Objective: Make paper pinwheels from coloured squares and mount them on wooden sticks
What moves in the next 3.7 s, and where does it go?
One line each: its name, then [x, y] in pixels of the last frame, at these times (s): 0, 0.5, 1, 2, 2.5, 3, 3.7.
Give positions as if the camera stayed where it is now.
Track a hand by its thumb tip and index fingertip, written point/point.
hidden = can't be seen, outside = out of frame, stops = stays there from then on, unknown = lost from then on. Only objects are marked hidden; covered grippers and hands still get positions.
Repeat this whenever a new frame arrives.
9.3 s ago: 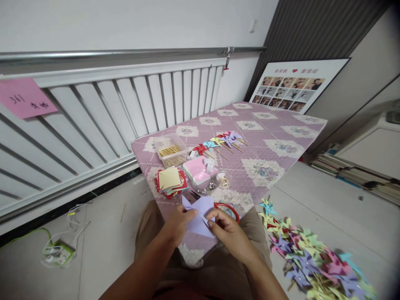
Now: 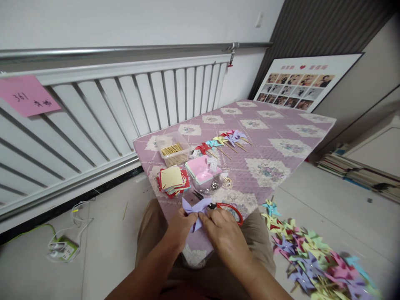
lavender paper pinwheel: [198, 212] [200, 215] [201, 215] [206, 212] [209, 203] [212, 198] [212, 194]
right hand: [206, 221]/[199, 213] [206, 214]/[209, 220] [202, 215]/[205, 219] [207, 208]/[210, 215] [212, 200]/[215, 209] [214, 195]/[219, 205] [214, 192]/[219, 201]

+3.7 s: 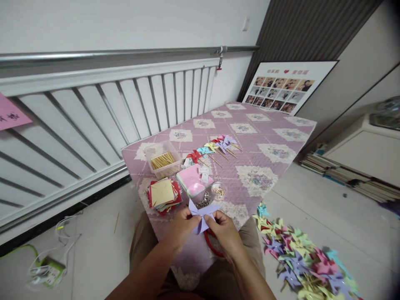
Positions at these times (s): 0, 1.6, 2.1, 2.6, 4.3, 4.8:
lavender paper pinwheel: [202, 215] [178, 220] [179, 220] [178, 220] [178, 218] [181, 217]
left hand: [199, 217]/[203, 214] [177, 221]/[177, 222] stops
right hand: [204, 214]/[209, 223] [204, 194]/[204, 197] unknown

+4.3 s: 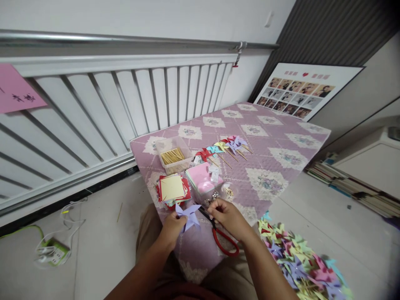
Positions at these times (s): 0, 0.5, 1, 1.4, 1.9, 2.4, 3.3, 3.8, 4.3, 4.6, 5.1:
lavender paper pinwheel: [188, 215] [192, 215] [196, 214] [204, 216] [204, 216] [206, 218] [209, 218] [208, 218] [211, 219] [211, 224] [211, 230]
small metal pin: [208, 209] [214, 203] [212, 219] [211, 220] [210, 220] [209, 221] hidden hidden hidden hidden hidden
right hand: [209, 207]/[211, 212] [213, 201]/[218, 207] [213, 217]/[214, 220] [209, 222]/[207, 228] [211, 222]/[208, 227] [213, 223]/[211, 226] [214, 222]/[214, 230] [213, 223]/[218, 227] [213, 223]/[218, 210] [213, 227]/[211, 225] [213, 231]/[212, 231]

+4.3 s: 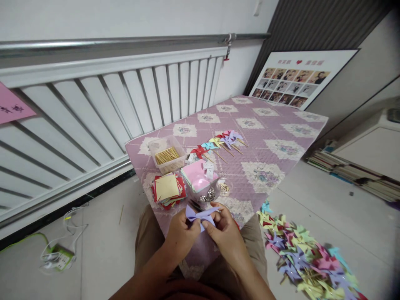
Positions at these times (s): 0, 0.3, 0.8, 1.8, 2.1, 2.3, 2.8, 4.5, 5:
lavender paper pinwheel: [201, 216] [202, 220] [203, 226] [203, 229] [204, 228] [202, 227] [200, 227] [191, 227] [185, 221]
small metal pin: hidden hidden hidden hidden hidden hidden hidden [191, 229] [185, 222]
left hand: [197, 221]/[200, 219] [195, 223]/[196, 222] [195, 228]/[198, 227] [194, 231]/[197, 229] [193, 230]/[197, 229] [194, 229]/[199, 227] [193, 231]/[197, 227] [191, 229]/[193, 228] unknown
right hand: [203, 219]/[209, 206] [203, 223]/[202, 221] [203, 227]/[203, 227] [204, 231]/[202, 228] [203, 228]/[201, 227] [204, 230]/[201, 226] [202, 230]/[201, 228] [192, 227]/[191, 229] [223, 221]/[222, 225]

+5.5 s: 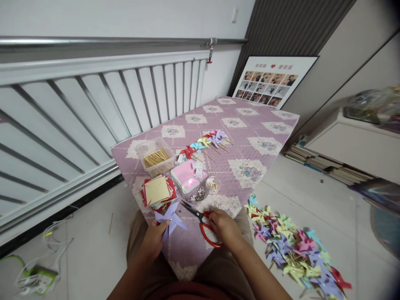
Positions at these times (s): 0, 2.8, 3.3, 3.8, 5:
lavender paper pinwheel: [170, 218] hidden hidden [177, 212] hidden
wooden stick: hidden hidden hidden [165, 171] [188, 202]

